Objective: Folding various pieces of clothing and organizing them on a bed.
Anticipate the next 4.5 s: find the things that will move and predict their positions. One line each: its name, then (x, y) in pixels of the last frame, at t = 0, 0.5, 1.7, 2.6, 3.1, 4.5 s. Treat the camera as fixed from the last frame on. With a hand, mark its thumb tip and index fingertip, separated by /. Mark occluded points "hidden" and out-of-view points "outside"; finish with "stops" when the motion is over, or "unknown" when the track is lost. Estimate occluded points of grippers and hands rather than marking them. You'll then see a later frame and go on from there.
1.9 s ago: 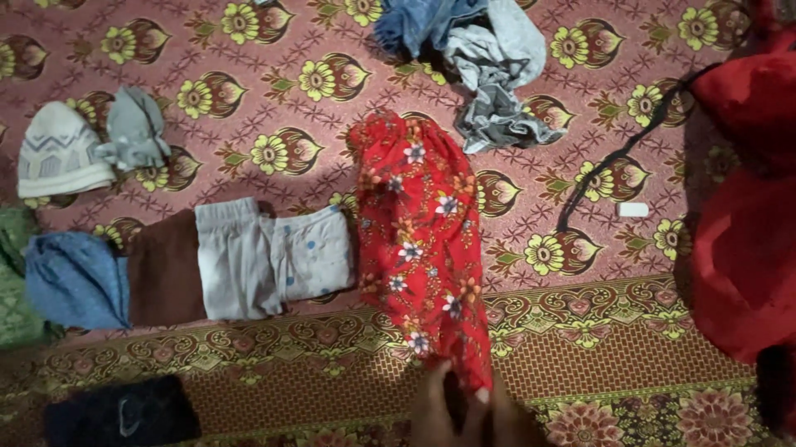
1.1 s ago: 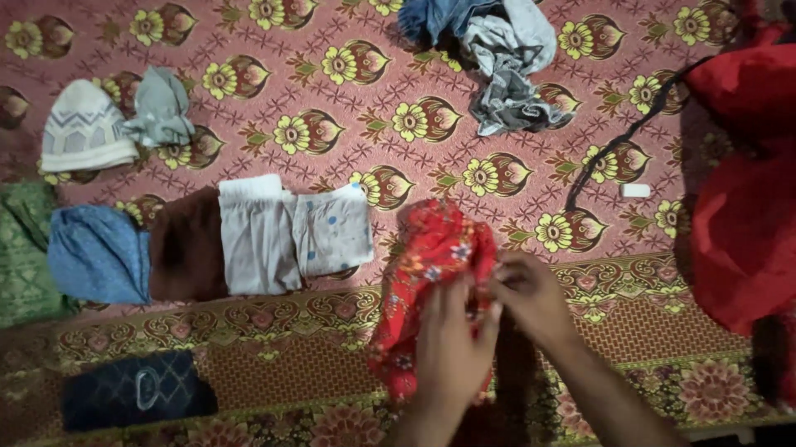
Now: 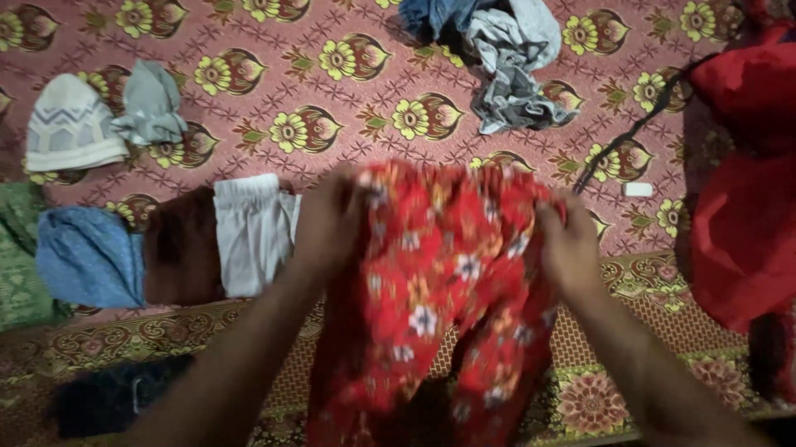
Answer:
red floral pants: (442, 273) (448, 232) (443, 255) (454, 271) (445, 260) (448, 261)
left hand: (364, 182)/(366, 177) (422, 230)/(425, 207) (337, 409)/(319, 416) outside/(430, 429) (444, 420)/(446, 392) (437, 408)/(451, 402)
right hand: (546, 206)/(538, 211) (479, 256)/(477, 218) (530, 404)/(540, 400) (509, 443)/(527, 426) outside/(478, 436) outside/(469, 397)

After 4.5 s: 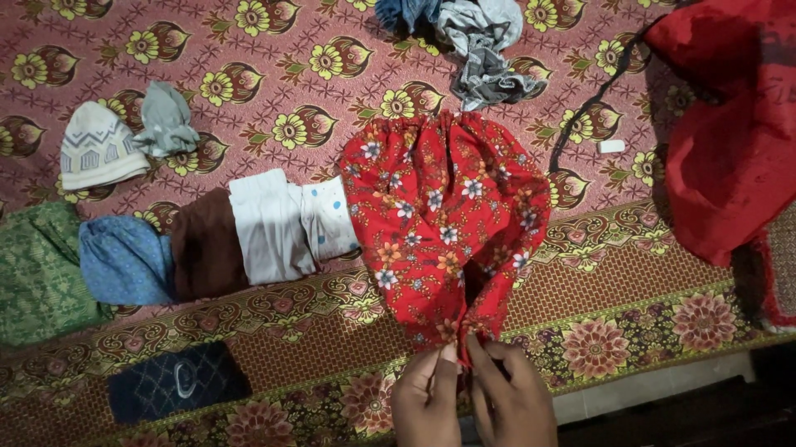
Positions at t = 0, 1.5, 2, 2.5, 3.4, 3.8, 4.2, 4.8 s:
red floral pants: (443, 223) (529, 298) (609, 331) (610, 327) (597, 321) (566, 319) (410, 284) (382, 288)
left hand: (446, 350)/(459, 347) (469, 406)/(499, 348) (469, 340)/(473, 327) (525, 253)/(518, 257) (517, 283)/(492, 264) (443, 297)/(430, 298) (294, 314)/(290, 302) (290, 298)/(266, 289)

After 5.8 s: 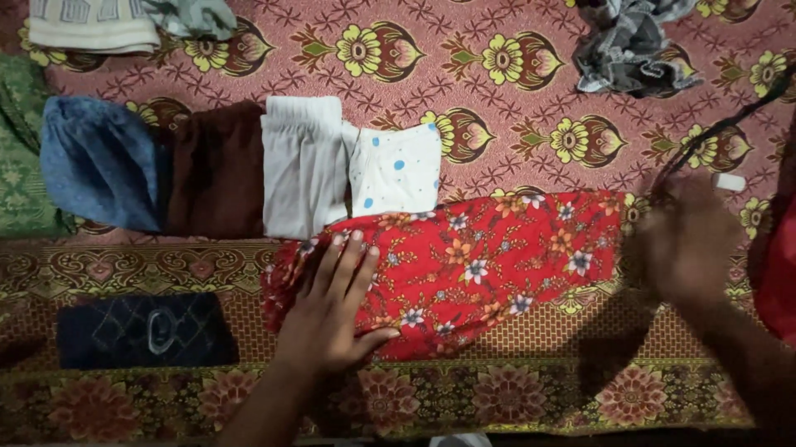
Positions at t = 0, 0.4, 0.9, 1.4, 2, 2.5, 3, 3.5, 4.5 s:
red floral pants: (448, 271) (440, 266) (439, 246) (434, 271) (428, 267) (439, 266) (442, 242) (443, 268) (443, 262)
small white block: (729, 183) (716, 180) (415, 266) (546, 222) (460, 245) (545, 217) (431, 264) (597, 240) (696, 249)
left hand: (399, 332)/(370, 249) (396, 324)/(370, 247) (389, 317)/(360, 226) (393, 322)/(353, 224) (392, 324)/(351, 223) (392, 322)/(350, 221) (389, 322)/(348, 222) (388, 324)/(346, 217) (387, 327)/(351, 226)
right hand: (645, 216)/(678, 180) (711, 189)/(719, 178) (403, 275)/(410, 257) (540, 225)/(540, 219) (461, 254)/(463, 234) (542, 218)/(546, 212) (417, 273)/(423, 260) (595, 242)/(606, 240) (529, 270)/(548, 194)

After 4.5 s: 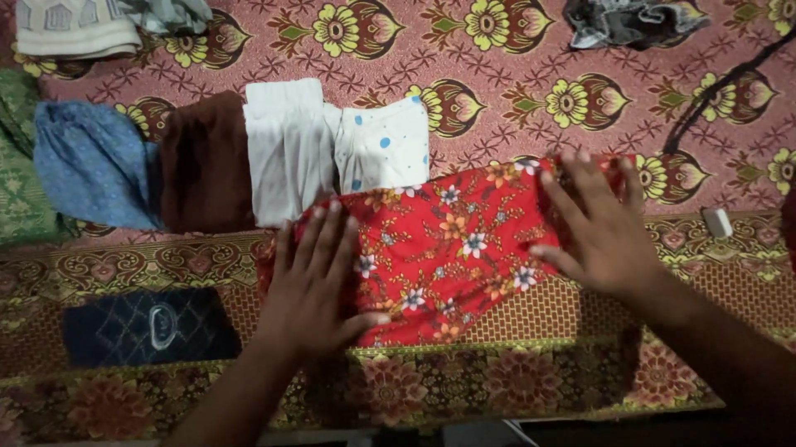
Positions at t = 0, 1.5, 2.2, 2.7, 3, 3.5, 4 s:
red floral pants: (442, 251) (431, 225) (450, 232) (451, 232) (429, 232) (389, 233) (362, 258)
left hand: (388, 320)/(347, 219) (404, 278)/(400, 220) (416, 285)/(407, 219) (414, 284)/(406, 219) (413, 283)/(403, 215) (358, 301)/(347, 253) (257, 265)/(266, 251)
right hand: (533, 255)/(548, 174) (425, 280)/(413, 232) (572, 215)/(629, 169) (602, 194)/(622, 189) (527, 220)/(552, 212) (334, 266)/(348, 235) (286, 298)/(288, 258)

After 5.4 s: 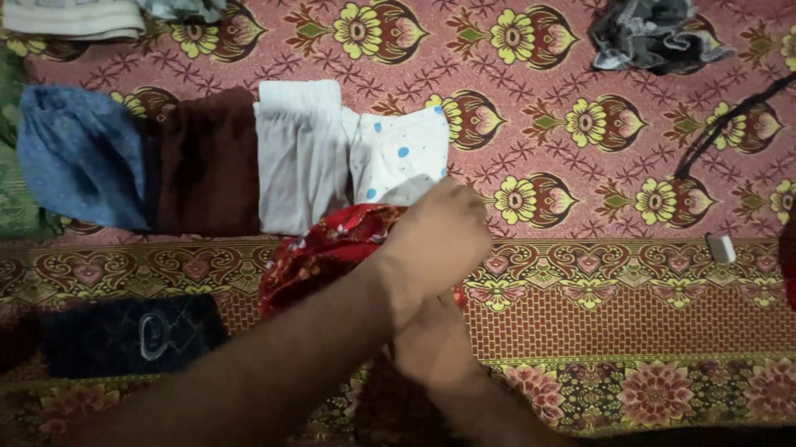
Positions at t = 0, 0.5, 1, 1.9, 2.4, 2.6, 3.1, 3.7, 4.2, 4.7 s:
red floral pants: (342, 255) (374, 285) (333, 263) (379, 270) (365, 273) (366, 271) (381, 289) (616, 258) (575, 191) (556, 182)
left hand: (462, 244)/(459, 241) (425, 199)/(427, 183) (435, 217)/(432, 212) (361, 305)/(378, 269) (335, 232)/(313, 222) (309, 236)/(279, 223) (312, 302)/(310, 284) (507, 165)/(521, 141) (527, 135)/(555, 101) (572, 189)/(562, 105)
right hand: (388, 325)/(389, 285) (379, 321)/(380, 286) (378, 331)/(390, 306) (402, 329)/(410, 288) (418, 244)/(438, 194) (429, 253)/(457, 208) (447, 272)/(463, 234) (673, 396)/(675, 333) (570, 334)/(563, 296) (567, 174)/(588, 155)

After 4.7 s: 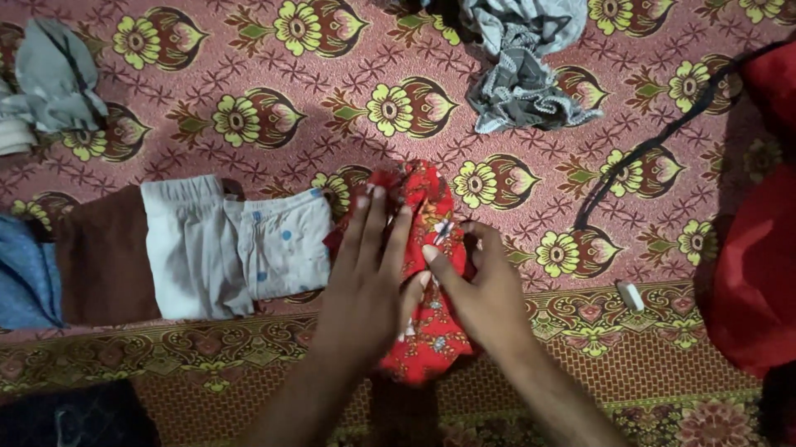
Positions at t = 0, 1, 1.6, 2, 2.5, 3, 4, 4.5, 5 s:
red floral pants: (420, 267) (426, 260) (430, 240) (440, 240) (430, 242) (441, 243) (413, 228) stops
grey garment with white trim: (525, 94) (525, 94) (525, 94) (525, 94) (525, 94) (525, 94) (543, 236) (430, 418) outside
left hand: (427, 277)/(402, 208) (401, 262)/(355, 232) (400, 193)/(394, 197) (426, 222)/(410, 180) (440, 300)/(405, 204) (445, 267)/(412, 172) (426, 365)/(411, 322) outside unknown
right hand: (436, 255)/(467, 230) (429, 207)/(433, 197) (458, 175)/(463, 153) (469, 192)/(485, 158) (436, 257)/(452, 187) (473, 225)/(490, 169) (588, 236)/(602, 203) outside unknown

